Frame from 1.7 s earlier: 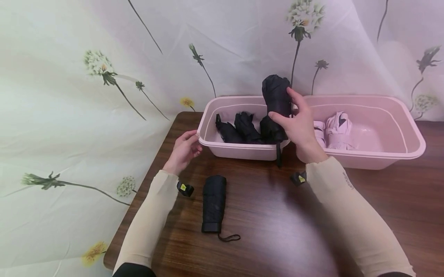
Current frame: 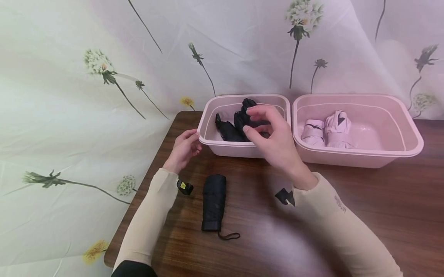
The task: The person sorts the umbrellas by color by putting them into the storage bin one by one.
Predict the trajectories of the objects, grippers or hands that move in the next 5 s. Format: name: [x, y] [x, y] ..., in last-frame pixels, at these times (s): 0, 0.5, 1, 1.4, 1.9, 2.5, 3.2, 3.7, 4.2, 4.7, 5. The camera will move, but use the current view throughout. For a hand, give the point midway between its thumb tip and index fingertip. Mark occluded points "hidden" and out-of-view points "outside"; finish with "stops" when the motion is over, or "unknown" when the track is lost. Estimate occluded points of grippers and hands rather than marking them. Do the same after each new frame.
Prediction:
black compact umbrella with wrist strap: [214, 202] [214, 202] [214, 202] [214, 202] [213, 202] [213, 203] [224, 199] stops
right hand: [237, 122] [217, 151] [199, 179] [195, 193] [194, 200] [193, 203] [205, 200] [207, 196] [208, 194] [210, 193] [212, 190]

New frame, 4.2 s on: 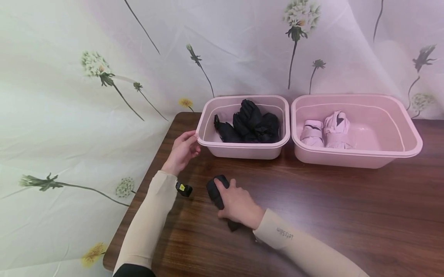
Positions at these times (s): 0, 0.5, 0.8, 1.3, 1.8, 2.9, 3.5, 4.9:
black compact umbrella with wrist strap: [223, 201] [224, 201] [225, 199] [228, 189] [230, 179] [240, 151] [245, 140] [249, 113]
right hand: [207, 196] [209, 194] [211, 191] [216, 179] [219, 171] [232, 148] [237, 135] [242, 111]

